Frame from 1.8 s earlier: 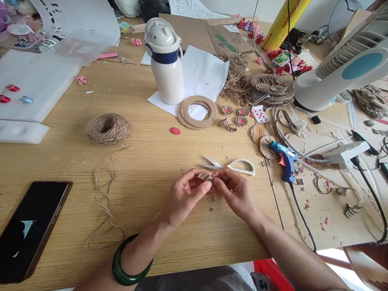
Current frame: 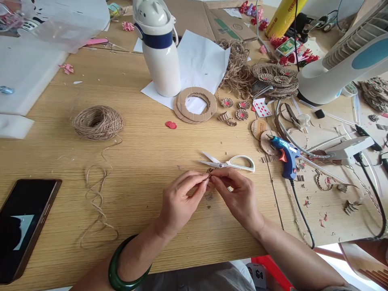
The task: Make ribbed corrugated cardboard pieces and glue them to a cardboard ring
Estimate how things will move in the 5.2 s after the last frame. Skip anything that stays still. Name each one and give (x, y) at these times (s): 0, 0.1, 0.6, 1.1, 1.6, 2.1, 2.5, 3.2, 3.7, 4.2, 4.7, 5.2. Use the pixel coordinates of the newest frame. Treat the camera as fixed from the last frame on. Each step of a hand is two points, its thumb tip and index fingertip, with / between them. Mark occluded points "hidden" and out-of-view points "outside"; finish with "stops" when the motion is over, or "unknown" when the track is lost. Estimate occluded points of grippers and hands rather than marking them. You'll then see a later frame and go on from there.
white-handled scissors: (227, 164) (227, 164) (227, 164) (227, 164) (227, 164) (227, 164) (227, 164) (227, 164) (225, 168) (223, 171) (229, 170) (165, 177)
ribbed corrugated cardboard strip: (209, 174) (209, 174) (209, 169) (210, 167) (214, 166) (213, 167) (216, 166) (209, 174) (207, 175) (174, 167) (151, 168) (169, 193)
left hand: (206, 180)/(213, 179) (206, 180)/(213, 179) (206, 178)/(209, 178) (206, 180)/(211, 179) (208, 180)/(211, 178) (208, 181)/(210, 178) (210, 181)/(213, 179) (208, 175)/(208, 175) (193, 167)/(194, 175) (153, 146)/(154, 152) (147, 139)/(147, 148) (175, 153)/(180, 157)
right hand: (211, 178)/(209, 177) (211, 179)/(210, 178) (211, 177)/(210, 175) (212, 178)/(208, 176) (214, 175)/(211, 175) (212, 178)/(210, 178) (215, 176)/(212, 175) (218, 173)/(215, 174) (227, 166)/(224, 162) (223, 167)/(217, 165) (236, 177)/(233, 164) (172, 182)/(171, 178)

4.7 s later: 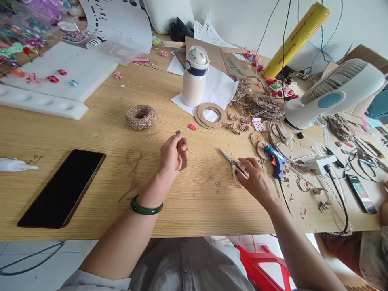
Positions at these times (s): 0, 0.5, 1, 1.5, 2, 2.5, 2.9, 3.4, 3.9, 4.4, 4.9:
white-handled scissors: (235, 165) (198, 157) (192, 151) (178, 140) (179, 145) (182, 145) (177, 142) (187, 148) (200, 157) (233, 148) (231, 151)
ribbed corrugated cardboard strip: (182, 154) (193, 173) (185, 172) (177, 164) (182, 166) (184, 165) (182, 162) (185, 167) (194, 174) (197, 172) (211, 162)
left hand: (185, 132)/(182, 139) (205, 143)/(204, 148) (189, 134)/(192, 137) (174, 123)/(175, 130) (176, 128)/(176, 133) (180, 130)/(180, 135) (176, 128)/(175, 133) (185, 135)/(185, 137) (205, 149)/(205, 147) (204, 153)/(203, 140) (213, 163)/(215, 145)
right hand: (239, 172)/(237, 162) (201, 162)/(200, 159) (178, 177)/(179, 164) (213, 189)/(207, 178) (210, 160)/(220, 148) (232, 188)/(231, 174) (173, 193)/(180, 169) (280, 193)/(277, 188) (199, 170)/(202, 148) (222, 151)/(225, 147) (219, 156)/(223, 150)

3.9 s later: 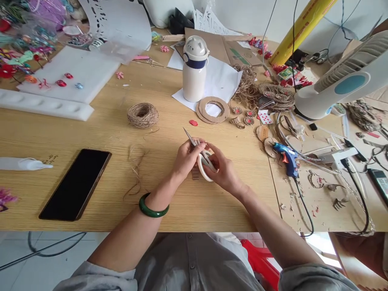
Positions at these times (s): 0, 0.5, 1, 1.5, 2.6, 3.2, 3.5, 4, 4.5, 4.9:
white-handled scissors: (201, 154) (235, 143) (233, 147) (236, 144) (231, 148) (225, 152) (225, 152) (220, 162) (219, 161) (218, 159)
ribbed corrugated cardboard strip: (196, 171) (198, 168) (212, 158) (211, 158) (216, 164) (216, 159) (214, 156) (208, 138) (205, 136) (205, 135)
left hand: (206, 144)/(206, 143) (205, 149)/(205, 136) (215, 159)/(217, 141) (219, 157)/(213, 139) (221, 158)/(219, 164) (213, 150)/(212, 159) (214, 150)/(212, 156) (200, 137)/(201, 142) (198, 136)/(200, 140) (201, 137)/(202, 142)
right hand: (201, 166)/(203, 144) (224, 146)/(228, 142) (221, 152)/(225, 145) (225, 148)/(230, 144) (222, 153)/(225, 146) (217, 158)/(220, 150) (220, 157)/(221, 149) (218, 162)/(212, 163) (216, 161)/(211, 166) (214, 159)/(211, 165)

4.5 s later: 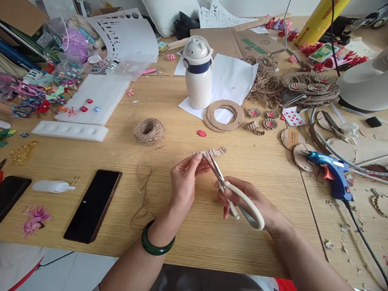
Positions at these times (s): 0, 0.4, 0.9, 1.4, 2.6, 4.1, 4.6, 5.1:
white-handled scissors: (228, 188) (226, 185) (249, 170) (240, 171) (243, 169) (253, 160) (246, 170) (253, 165)
ribbed corrugated cardboard strip: (212, 153) (211, 152) (219, 159) (227, 175) (229, 175) (238, 166) (232, 177) (227, 175)
left hand: (202, 154)/(206, 157) (206, 156)/(208, 159) (213, 161)/(215, 168) (225, 173)/(225, 174) (221, 172)/(224, 175) (312, 213)/(315, 222) (236, 177)/(235, 179) (219, 170)/(217, 171)
right hand: (222, 192)/(219, 192) (220, 188)/(219, 191) (234, 175)/(239, 162) (227, 179)/(234, 166) (231, 176)/(237, 164) (240, 168)/(236, 160) (236, 180)/(235, 163) (254, 174)/(250, 163)

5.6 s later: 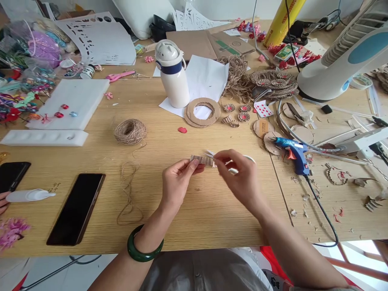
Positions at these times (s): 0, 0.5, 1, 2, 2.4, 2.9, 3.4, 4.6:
right hand: (217, 160)/(214, 159) (207, 164)/(209, 162) (204, 166)/(201, 162) (205, 162)/(205, 164) stops

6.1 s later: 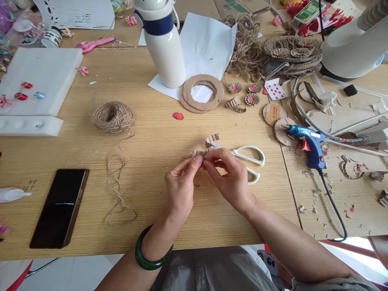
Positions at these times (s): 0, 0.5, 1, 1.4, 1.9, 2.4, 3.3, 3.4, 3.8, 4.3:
ribbed corrugated cardboard strip: (206, 150) (200, 147) (191, 148) (187, 150) (186, 151) (212, 150) (211, 155) (206, 160) (210, 160) (211, 154)
left hand: (202, 157)/(205, 160) (189, 151)/(190, 153) (176, 150)/(179, 151) (172, 149)/(172, 152) (176, 147)/(176, 152) (197, 153)/(211, 158) (207, 162)/(210, 162) (207, 163)/(210, 161) (207, 162)/(210, 160) (213, 156)/(216, 159)
right hand: (205, 162)/(205, 163) (222, 152)/(223, 154) (338, 179)/(334, 177) (257, 169)/(250, 162) (197, 157)/(190, 148) (213, 144)/(212, 149) (211, 159)/(206, 153) (209, 160)/(207, 159) (211, 156)/(213, 160) (213, 155)/(213, 157)

